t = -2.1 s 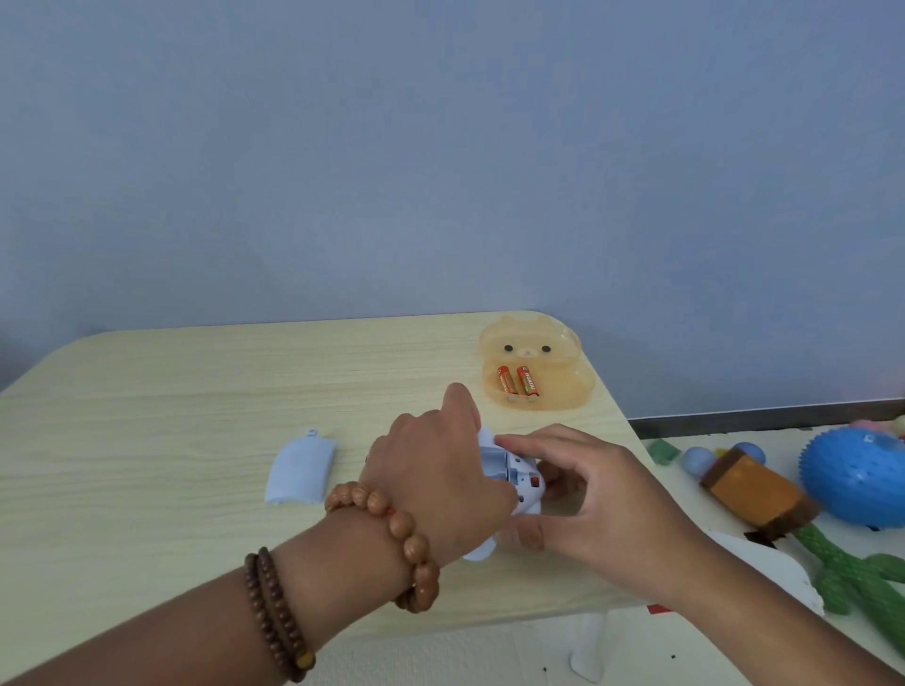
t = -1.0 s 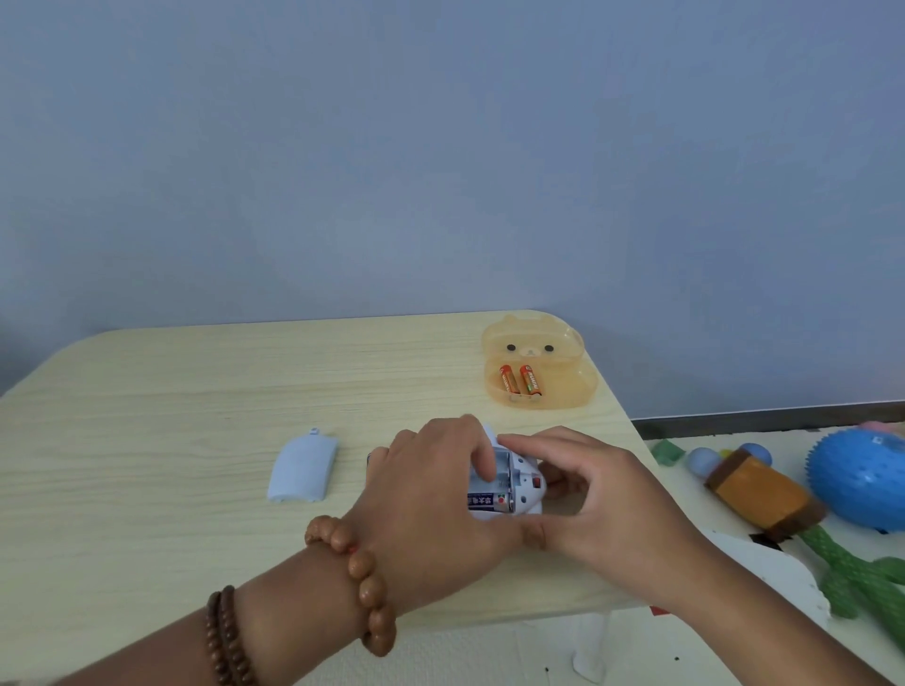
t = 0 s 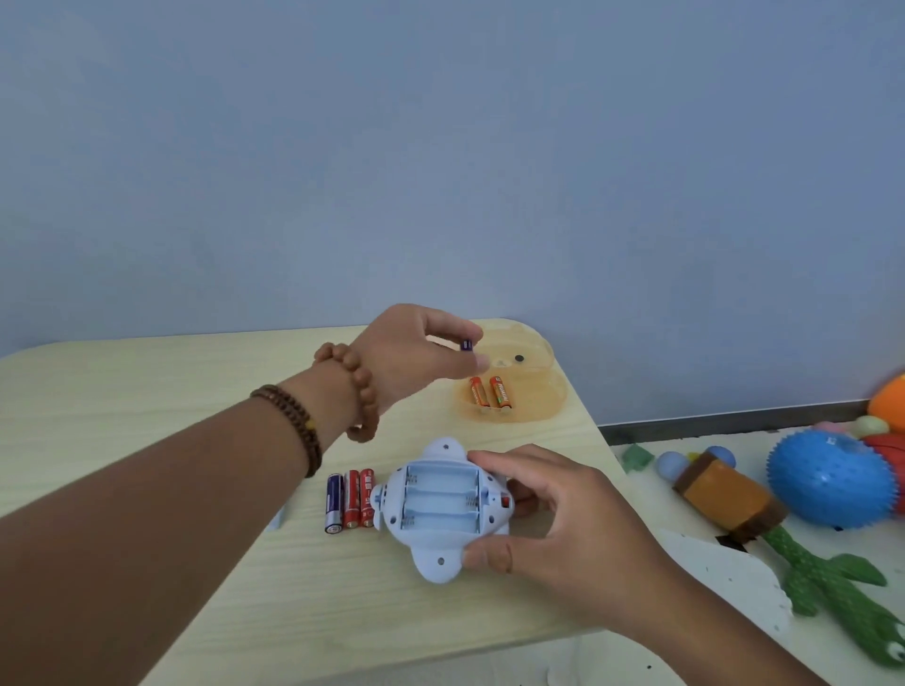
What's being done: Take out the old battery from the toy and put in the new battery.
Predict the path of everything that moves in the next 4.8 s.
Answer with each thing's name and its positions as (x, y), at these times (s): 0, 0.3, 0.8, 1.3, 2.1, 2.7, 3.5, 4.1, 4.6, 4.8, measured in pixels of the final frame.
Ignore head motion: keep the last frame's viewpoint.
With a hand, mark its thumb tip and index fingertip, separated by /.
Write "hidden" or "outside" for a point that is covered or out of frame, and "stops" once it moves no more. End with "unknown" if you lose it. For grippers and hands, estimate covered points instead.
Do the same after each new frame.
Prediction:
white plastic toy airplane: (441, 505) (441, 506) (441, 504) (445, 503) (450, 513) (454, 521) (454, 525) (458, 518) (443, 505) (443, 505)
blue battery: (467, 347) (474, 379) (474, 395) stops
dark blue battery: (334, 504) (334, 504) (334, 504) (334, 504) (461, 448) (445, 472) (443, 475) (465, 484) (443, 482) (444, 483)
red battery: (368, 498) (368, 498) (368, 498) (368, 498) (368, 498) (368, 498) (368, 498) (368, 498) (368, 498) (356, 478)
left hand: (481, 360)/(478, 341) (493, 406)/(488, 376) (482, 418)/(489, 380) (340, 541)/(370, 432) (474, 449)/(473, 452) (474, 479)/(471, 463) (465, 478)/(459, 474) (461, 490)/(459, 487) (366, 538)/(386, 432) (362, 506)/(385, 446)

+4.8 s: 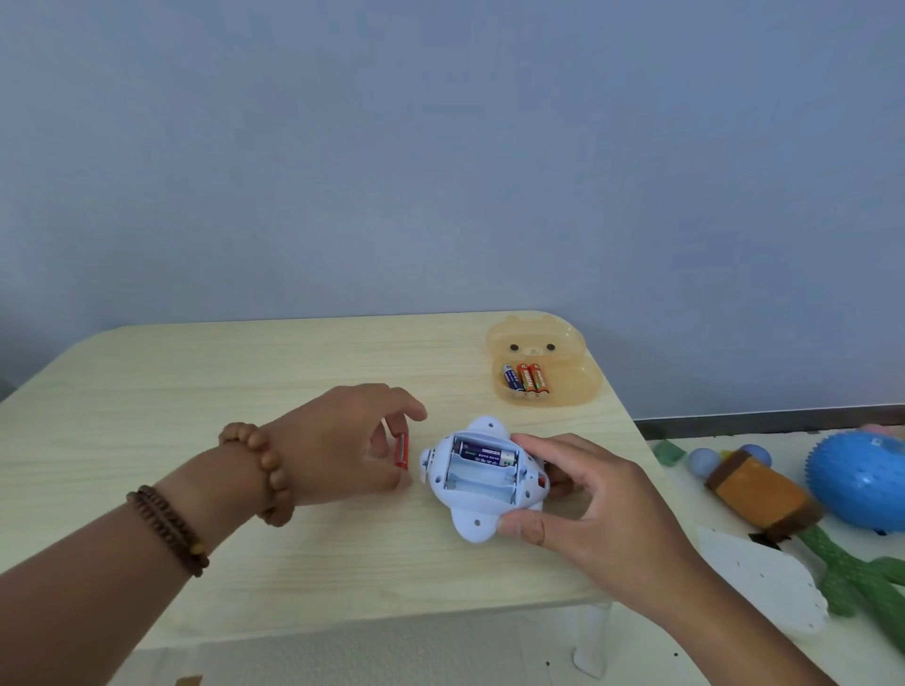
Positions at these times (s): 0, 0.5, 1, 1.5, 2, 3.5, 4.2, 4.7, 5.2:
white plastic toy airplane: (484, 475) (484, 478) (493, 490) (499, 486) (489, 475) (512, 452) (500, 475) (502, 485) (522, 468)
dark blue battery: (485, 454) (488, 455) (500, 456) (506, 453) (493, 452) (512, 433) hidden hidden hidden
red battery: (402, 450) (453, 437) (476, 465) (492, 469) (489, 473) (510, 451) (499, 461) stops
red battery: hidden hidden hidden hidden hidden (408, 421) (460, 434) (505, 446) (496, 462)
left hand: (408, 475)/(428, 422) (449, 438)/(479, 416) (485, 470)/(505, 441) (490, 474)/(489, 457) (481, 456)/(473, 412) (432, 432)/(435, 427) (519, 426)/(511, 434) (527, 463)/(511, 451) (525, 477)/(510, 468)
right hand: (502, 527)/(506, 438) (500, 527)/(505, 437) (499, 525)/(505, 435) (501, 522)/(507, 432) (501, 524)/(505, 436) (525, 498)/(529, 419) (503, 503)/(507, 428) stops

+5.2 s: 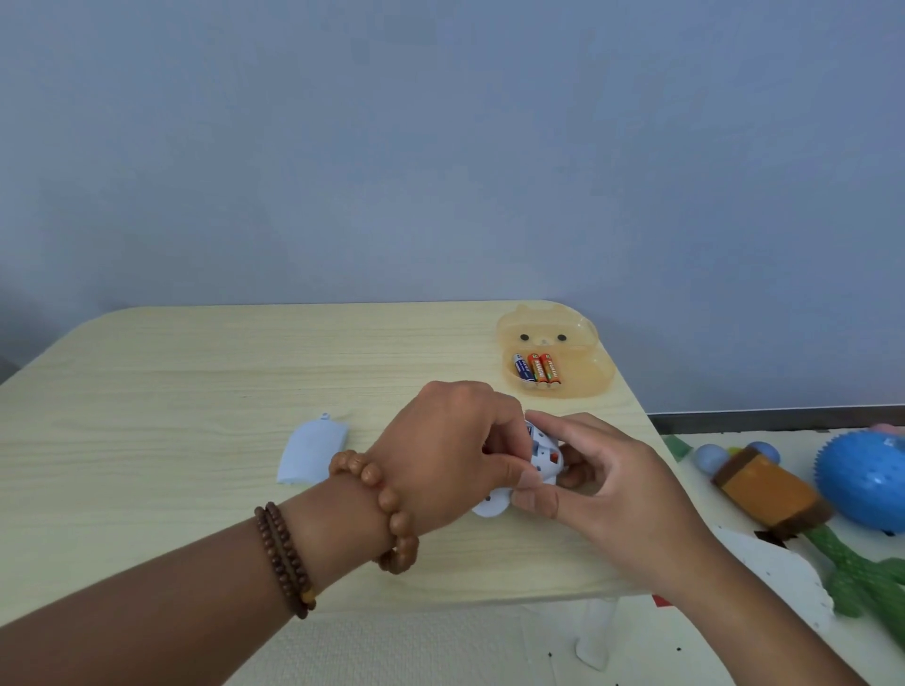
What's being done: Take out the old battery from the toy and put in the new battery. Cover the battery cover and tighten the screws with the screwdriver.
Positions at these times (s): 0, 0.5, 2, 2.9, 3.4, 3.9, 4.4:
white plastic toy airplane: (534, 460) (516, 457) (488, 464) (487, 469) (489, 473) stops
white battery cover: (311, 450) (311, 450) (344, 429) (473, 406) (481, 420) (486, 431) (485, 442)
dark blue battery: hidden (508, 436) (490, 443) (496, 445) (505, 446) hidden hidden
red battery: (507, 452) (505, 453) (484, 461) (488, 465) (498, 462) hidden hidden
red battery: (508, 453) (499, 468) (484, 473) (482, 474) (495, 470) (497, 471) (499, 479)
left hand: (538, 469)/(523, 459) (527, 507)/(535, 392) (380, 447)/(319, 422) (472, 450)/(500, 379) (483, 463)/(510, 379) (489, 474)/(514, 388) (480, 475)/(507, 406)
right hand: (516, 495)/(517, 413) (524, 495)/(526, 409) (513, 457)/(504, 417) (510, 463)/(503, 418) (513, 465)/(503, 423) (505, 470)/(499, 418) (505, 508)/(495, 436)

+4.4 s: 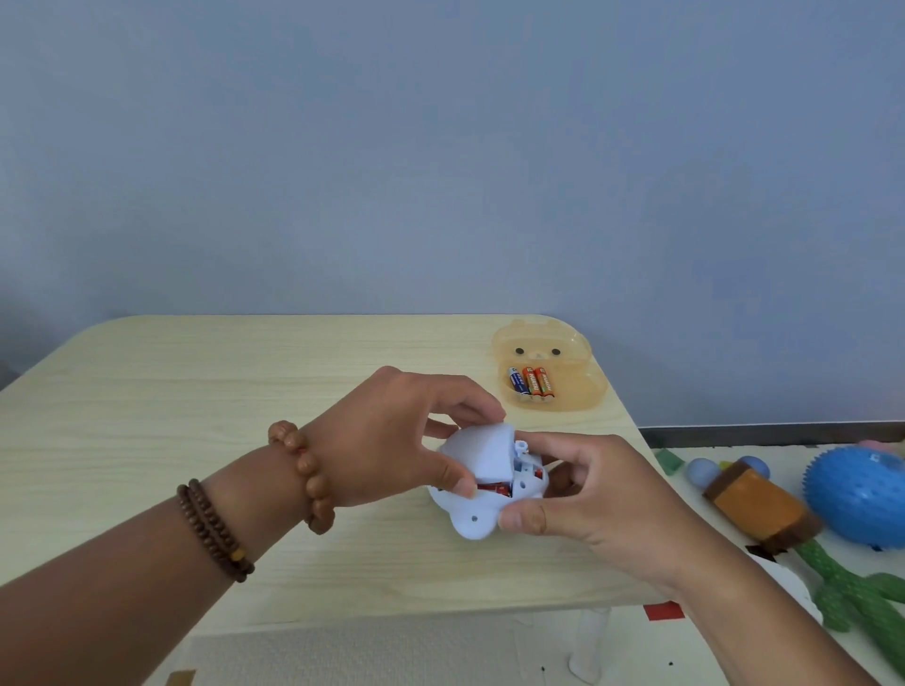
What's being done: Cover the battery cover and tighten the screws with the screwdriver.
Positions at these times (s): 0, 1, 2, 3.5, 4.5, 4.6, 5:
white battery cover: (482, 453) (488, 457) (475, 467) (474, 471) (477, 472) (483, 470) (484, 473)
small black screwdriver: hidden hidden hidden hidden (609, 435) (609, 439) (578, 447)
left hand: (476, 485)/(503, 418) (481, 483)/(506, 421) (475, 491)/(501, 436) (483, 499)/(502, 442) (482, 503)/(504, 440) (484, 503)/(506, 439) (486, 505)/(511, 443)
right hand: (500, 518)/(491, 448) (499, 519)/(491, 454) (495, 520)/(484, 442) (513, 452)/(489, 443) (617, 441)/(617, 458) (595, 435)/(594, 449) (575, 442)/(577, 458)

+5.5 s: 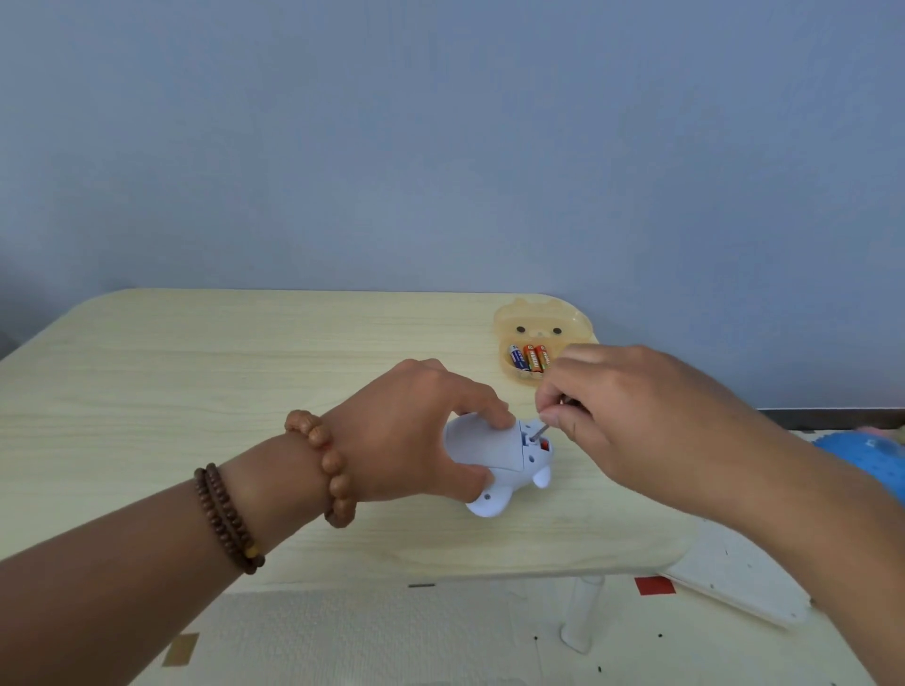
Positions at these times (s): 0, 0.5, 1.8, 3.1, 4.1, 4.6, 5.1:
small black screwdriver: (554, 414) (549, 406) (551, 411) (559, 406) (554, 422) (598, 427) (596, 450)
right hand: (545, 397)/(546, 414) (534, 411)/(486, 391) (524, 387)/(530, 379) (548, 406)/(506, 375) (527, 395)/(510, 371) (581, 422)/(566, 428) (592, 458)/(593, 457)

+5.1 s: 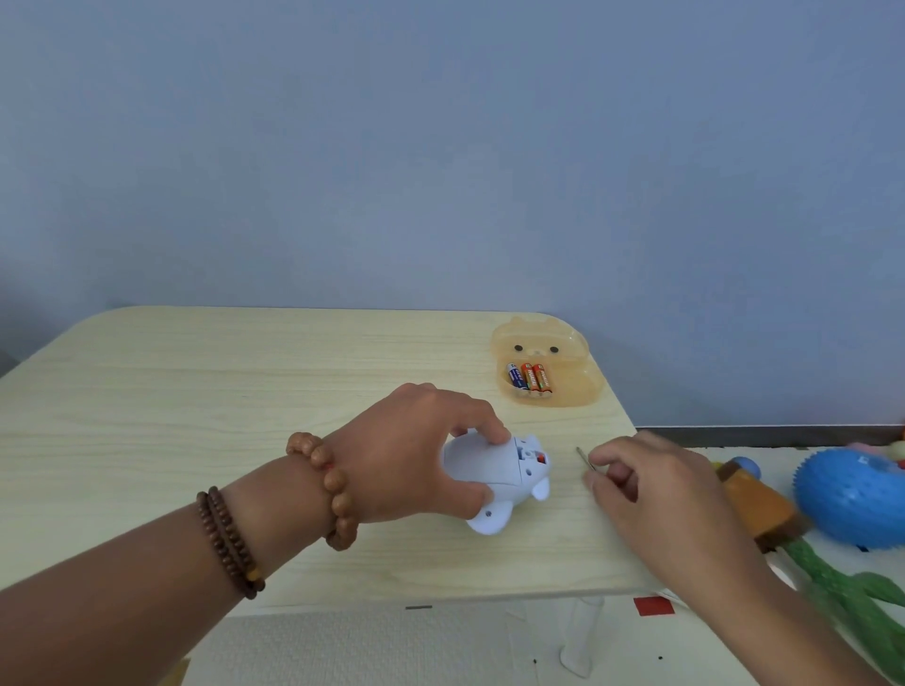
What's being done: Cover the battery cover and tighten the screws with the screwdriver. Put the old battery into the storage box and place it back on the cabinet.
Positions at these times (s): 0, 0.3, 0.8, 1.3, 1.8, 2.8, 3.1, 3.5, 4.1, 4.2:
white plastic toy airplane: (496, 475) (498, 475) (492, 453) (474, 445) (467, 459) (416, 353) stops
small black screwdriver: (594, 468) (600, 487) stops
left hand: (488, 492)/(507, 439) (490, 490)/(507, 436) (477, 533)/(511, 367) (467, 483)/(464, 404) (447, 494)/(458, 417) (400, 373)/(403, 324) (396, 381)/(401, 319) (407, 383)/(398, 320) (494, 417)/(509, 407) (494, 411)/(507, 415)
right hand: (591, 477)/(592, 476) (548, 507)/(540, 429) (524, 457)/(519, 440) (496, 519)/(495, 414) (495, 498)/(486, 444) (433, 371)/(434, 331) (550, 306)/(556, 286) (585, 330)/(576, 332) (595, 339)/(579, 319) (588, 347)/(576, 328)

